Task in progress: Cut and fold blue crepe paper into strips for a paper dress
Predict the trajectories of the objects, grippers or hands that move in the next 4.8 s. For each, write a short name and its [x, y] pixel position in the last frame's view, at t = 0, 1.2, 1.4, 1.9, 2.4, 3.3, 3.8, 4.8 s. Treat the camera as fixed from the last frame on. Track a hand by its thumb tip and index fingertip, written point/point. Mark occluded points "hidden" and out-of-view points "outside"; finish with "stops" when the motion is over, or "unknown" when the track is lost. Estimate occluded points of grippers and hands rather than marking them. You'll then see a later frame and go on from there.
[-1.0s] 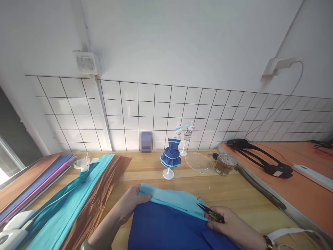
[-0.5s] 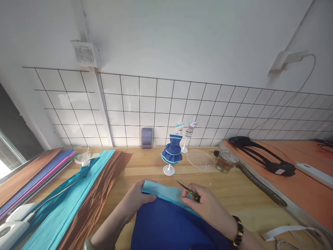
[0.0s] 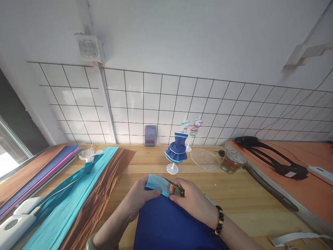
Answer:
dark blue crepe paper sheet: [169, 226] [168, 226] [168, 225] [169, 226] [171, 226] [176, 220] [177, 220] [173, 219]
light blue crepe paper strip: [162, 185] [162, 183] [162, 183] [163, 185] [163, 188] [172, 187] [178, 192] [176, 192]
black thread snips: [175, 186] [177, 187] [178, 185] [177, 186] [177, 186] [196, 189] [211, 213] [203, 211]
left hand: [164, 191]/[164, 184] [164, 191]/[165, 186] [164, 190]/[164, 185] [165, 195]/[168, 188] [164, 203]/[167, 194] [163, 185]/[165, 191] [163, 188]/[163, 199] [164, 189]/[166, 198]
right hand: [172, 197]/[173, 196] [175, 199]/[175, 197] [174, 197]/[176, 196] [173, 198]/[175, 196] [174, 198]/[175, 196] [189, 195]/[191, 199] [209, 215]/[210, 224] [201, 210]/[203, 216]

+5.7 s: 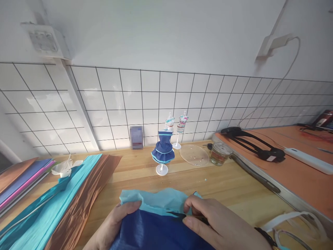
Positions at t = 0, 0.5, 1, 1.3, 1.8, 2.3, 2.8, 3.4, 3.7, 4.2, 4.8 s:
dark blue crepe paper sheet: [156, 233] [150, 234] [148, 235] [149, 235] [148, 236] [148, 235] [149, 234] [148, 232] [149, 232] [149, 233] [151, 235]
black thread snips: [185, 217] [179, 215] [176, 214] [176, 216] [174, 217] [174, 216] hidden hidden hidden [172, 211] [172, 214]
left hand: [144, 201]/[148, 205] [141, 199]/[146, 200] [140, 198]/[146, 196] [139, 198]/[145, 201] [140, 199]/[144, 205] [142, 202]/[147, 201] [142, 200]/[144, 199] [143, 200]/[148, 197] [143, 200]/[150, 197] [146, 207]/[151, 201] [146, 212]/[151, 200]
right hand: [185, 218]/[189, 222] [176, 216]/[180, 221] [171, 217]/[177, 220] [173, 217]/[179, 224] [173, 209]/[176, 230] [171, 210]/[176, 231] [173, 210]/[177, 230] [172, 213]/[177, 232] [172, 210]/[178, 228] [173, 209]/[179, 227] [175, 212]/[179, 228]

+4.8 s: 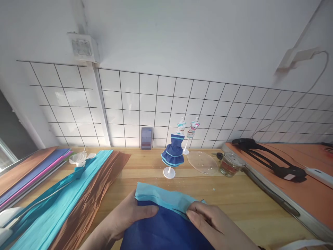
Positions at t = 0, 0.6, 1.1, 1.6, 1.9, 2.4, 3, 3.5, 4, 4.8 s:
dark blue crepe paper sheet: [164, 231] [163, 232] [161, 232] [160, 234] [160, 234] [160, 235] stops
black thread snips: [183, 215] [177, 212] [172, 210] [173, 210] [173, 211] [173, 212] [173, 211] [173, 212] [172, 209] [171, 210]
left hand: [159, 208]/[163, 198] [161, 207]/[165, 201] [161, 206]/[167, 199] [162, 206]/[167, 199] [162, 208]/[166, 200] [161, 209]/[164, 204] stops
right hand: [187, 213]/[189, 230] [179, 209]/[183, 224] [177, 207]/[181, 222] [175, 207]/[178, 223] [176, 208]/[179, 224] [176, 209]/[183, 227] [176, 210]/[177, 224] [176, 209]/[179, 226] [178, 208]/[179, 225] [173, 208]/[180, 225]

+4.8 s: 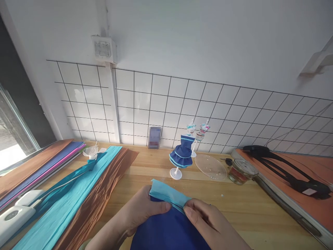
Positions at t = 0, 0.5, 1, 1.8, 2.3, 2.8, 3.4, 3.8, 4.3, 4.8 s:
left hand: [175, 208]/[175, 204] [174, 210]/[177, 205] [174, 211]/[177, 206] [165, 186]/[166, 211] [166, 188]/[157, 206] [166, 188]/[158, 206] [166, 187]/[160, 206] [167, 192]/[162, 207] [167, 196]/[168, 205] [167, 196]/[168, 202]
right hand: [184, 206]/[189, 224] [181, 205]/[184, 223] [181, 206]/[182, 223] [184, 206]/[189, 224] [184, 207]/[190, 224] [184, 207]/[191, 226] [184, 206]/[190, 225] [185, 206]/[192, 225] [185, 205]/[193, 224] [187, 204]/[195, 223]

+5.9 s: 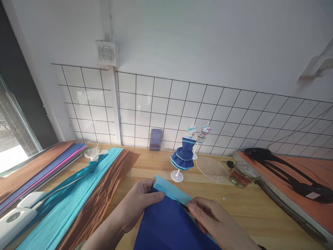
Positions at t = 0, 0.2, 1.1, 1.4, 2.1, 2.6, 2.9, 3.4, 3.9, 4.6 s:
black thread snips: [185, 207] [184, 207] [177, 200] [177, 200] [177, 201] [177, 200] [177, 198] [177, 199] [180, 203] [173, 196]
left hand: [168, 194]/[168, 196] [169, 197]/[170, 197] [170, 197]/[171, 199] [170, 199]/[169, 201] [170, 198]/[171, 199] [170, 197]/[171, 200] [168, 194]/[168, 200] [168, 193]/[166, 200] [167, 192]/[170, 198] [174, 197]/[172, 205]
right hand: [187, 199]/[199, 220] [185, 200]/[198, 223] [179, 196]/[188, 211] [179, 197]/[190, 212] [180, 199]/[187, 210] [179, 199]/[188, 210] [181, 198]/[189, 210] [180, 198]/[187, 209] [183, 197]/[189, 212] [173, 194]/[179, 204]

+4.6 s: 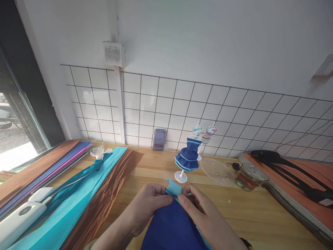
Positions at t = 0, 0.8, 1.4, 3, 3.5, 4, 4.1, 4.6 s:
dark blue crepe paper sheet: [173, 228] [172, 228] [172, 223] [152, 222] [174, 235] [167, 240] [170, 240] [145, 232]
light blue crepe paper strip: [175, 187] [175, 188] [202, 232] [223, 206] [250, 215] [265, 233] stops
black thread snips: [178, 197] [178, 196] [178, 191] [238, 182] [281, 189] [264, 218] stops
left hand: [180, 198]/[177, 206] [180, 198]/[179, 206] [178, 199]/[175, 207] [148, 186]/[144, 193] [145, 176]/[141, 178] [143, 176]/[143, 169] [143, 174]/[143, 167] [124, 160]/[127, 149]
right hand: [179, 194]/[184, 205] [179, 195]/[186, 206] [184, 190]/[187, 201] [233, 184]/[233, 182] [268, 194]/[273, 199] [265, 222]/[266, 222] [250, 218]/[246, 212] [191, 242]/[188, 239]

